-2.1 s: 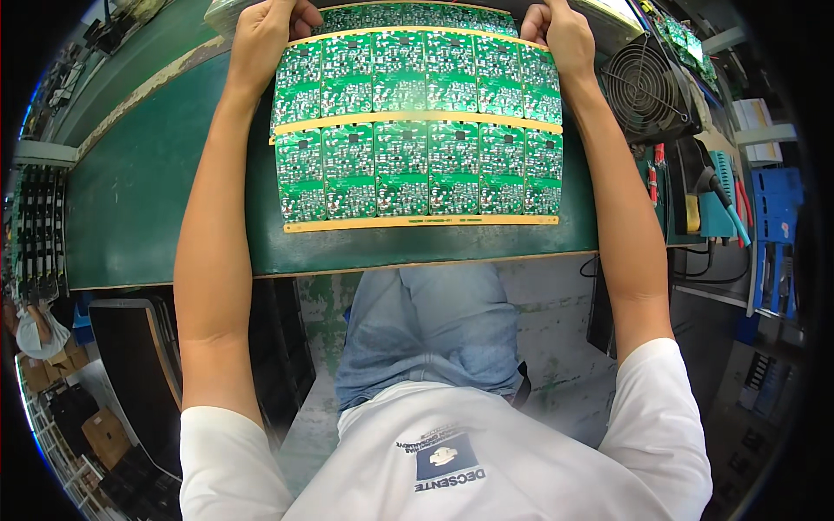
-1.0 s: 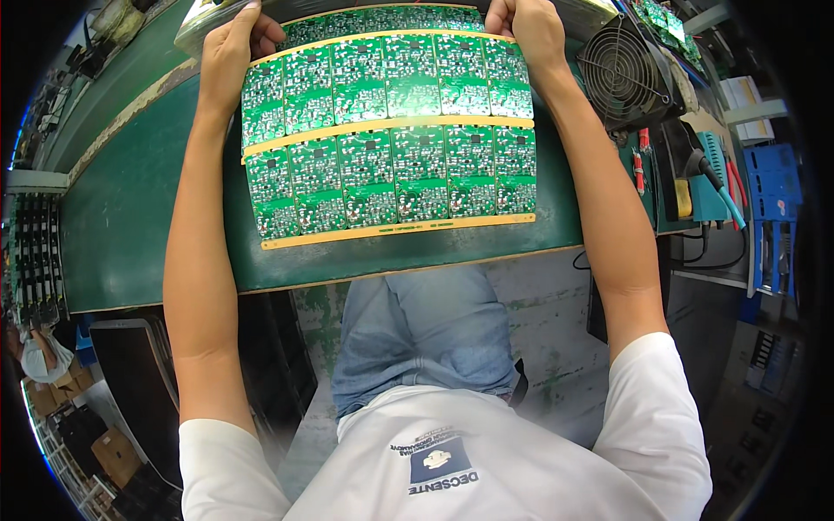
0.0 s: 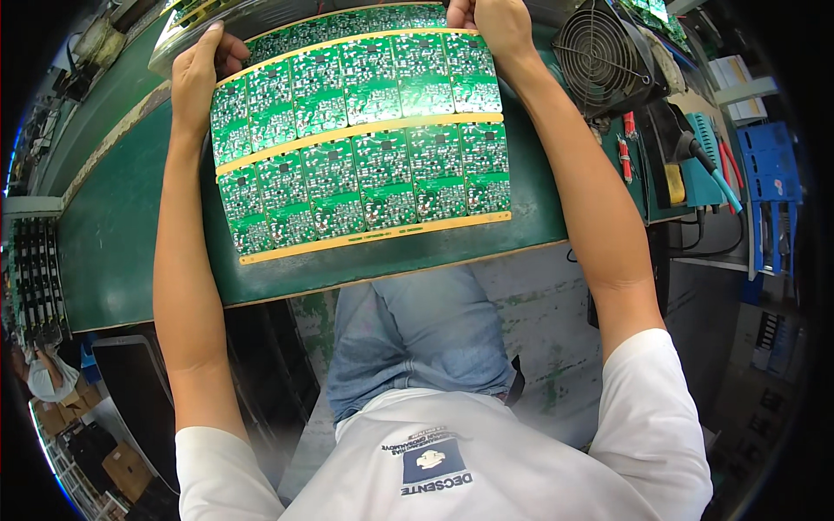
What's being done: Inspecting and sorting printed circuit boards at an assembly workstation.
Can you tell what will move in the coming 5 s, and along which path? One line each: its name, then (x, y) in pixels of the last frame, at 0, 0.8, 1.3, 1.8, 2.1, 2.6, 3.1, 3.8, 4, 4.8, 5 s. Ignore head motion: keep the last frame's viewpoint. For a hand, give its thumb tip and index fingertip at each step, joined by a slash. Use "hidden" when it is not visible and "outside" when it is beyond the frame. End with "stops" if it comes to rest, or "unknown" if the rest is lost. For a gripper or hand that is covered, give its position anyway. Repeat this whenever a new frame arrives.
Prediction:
green circuit board panel with yellow edges: (354, 130) (349, 130) (346, 129) (347, 127) (347, 126) (349, 125) (357, 126) (357, 124) (359, 127) (380, 270) (380, 278)
left hand: (216, 28)/(244, 55) (216, 30)/(236, 57) (212, 31)/(234, 56) (214, 31)/(235, 56) (213, 32)/(235, 57) (215, 29)/(239, 55) (190, 35)/(218, 47) (235, 158)/(215, 134) (225, 182)/(188, 156) (254, 333)/(203, 339) (259, 338)/(210, 342)
right hand: outside/(442, 29) outside/(438, 38) outside/(423, 32) unknown

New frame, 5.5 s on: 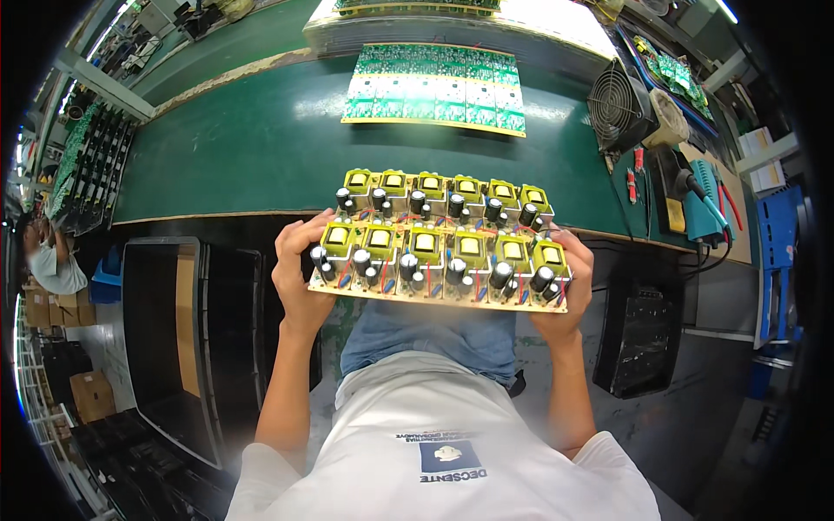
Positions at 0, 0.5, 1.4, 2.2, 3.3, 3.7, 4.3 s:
green circuit board panel with yellow edges: (437, 238) (440, 249) (439, 240) (257, 131) (165, 158) stops
left hand: (352, 255)/(327, 229) (358, 267)/(336, 234) (349, 241)/(341, 214) (181, 196)/(190, 188) (132, 181)/(125, 184) outside outside
right hand: (520, 272)/(551, 250) (507, 292)/(539, 266) (518, 276)/(554, 254) (513, 97)/(513, 86) (776, 383)/(748, 389) (784, 279)/(755, 291) (534, 41)/(528, 68)

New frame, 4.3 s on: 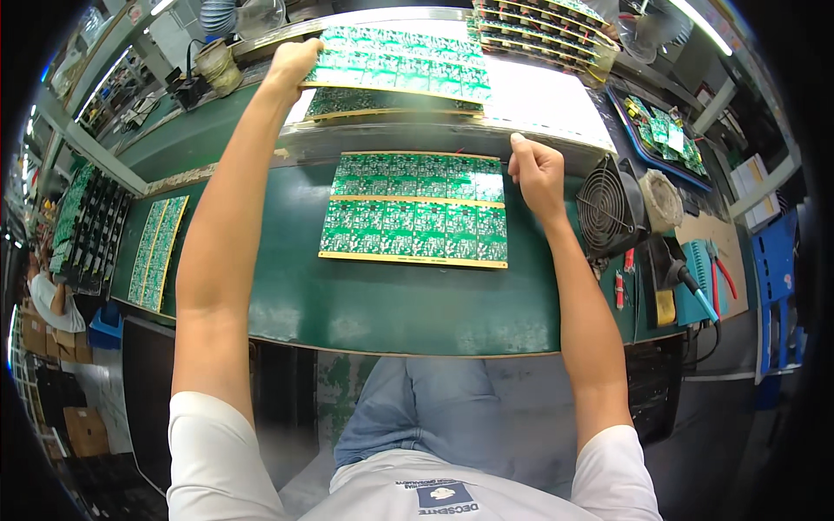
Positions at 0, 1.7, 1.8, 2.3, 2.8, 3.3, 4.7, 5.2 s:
green circuit board panel with yellow edges: (399, 60) (427, 257) (427, 256) (431, 255) (434, 256) (433, 255) (425, 261) (425, 261)
left hand: (319, 44)/(324, 54) (313, 131)/(322, 151) (324, 124)/(332, 147) (331, 137)/(343, 173) (322, 134)/(343, 170) (319, 132)/(344, 169) unknown
right hand: (520, 142)/(514, 173) (503, 152)/(507, 197) (504, 152)/(507, 197) (507, 149)/(505, 197) (515, 144)/(511, 197) stops

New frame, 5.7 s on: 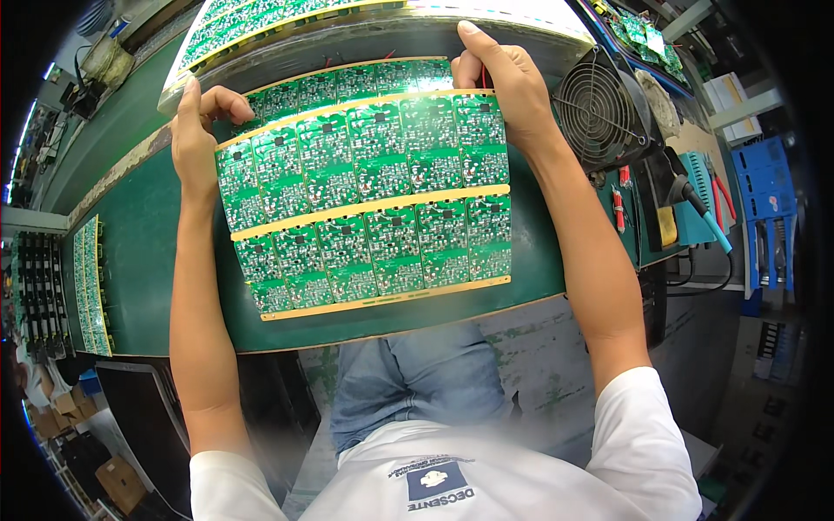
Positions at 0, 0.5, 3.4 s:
right hand: (468, 34)/(471, 99) (470, 35)/(473, 98) (474, 36)/(488, 100)

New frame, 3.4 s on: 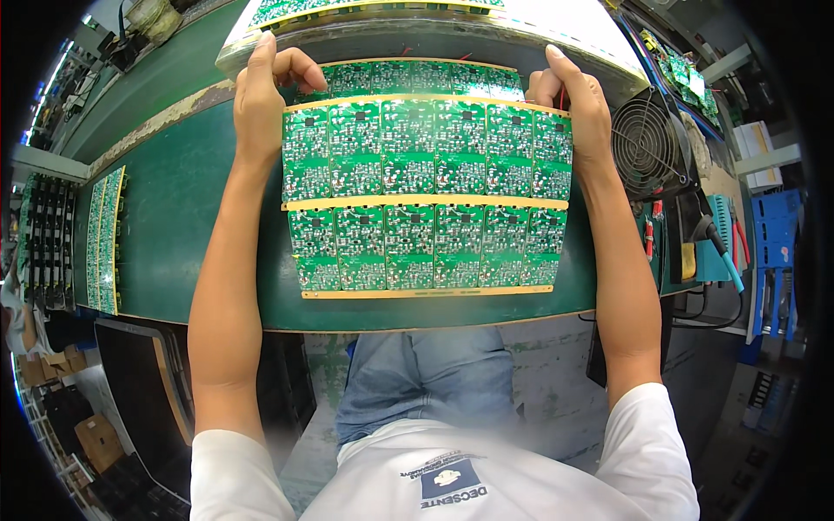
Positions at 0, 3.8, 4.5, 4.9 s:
right hand: (553, 57)/(557, 119) (561, 57)/(565, 120) (567, 58)/(575, 118) (574, 58)/(579, 117)

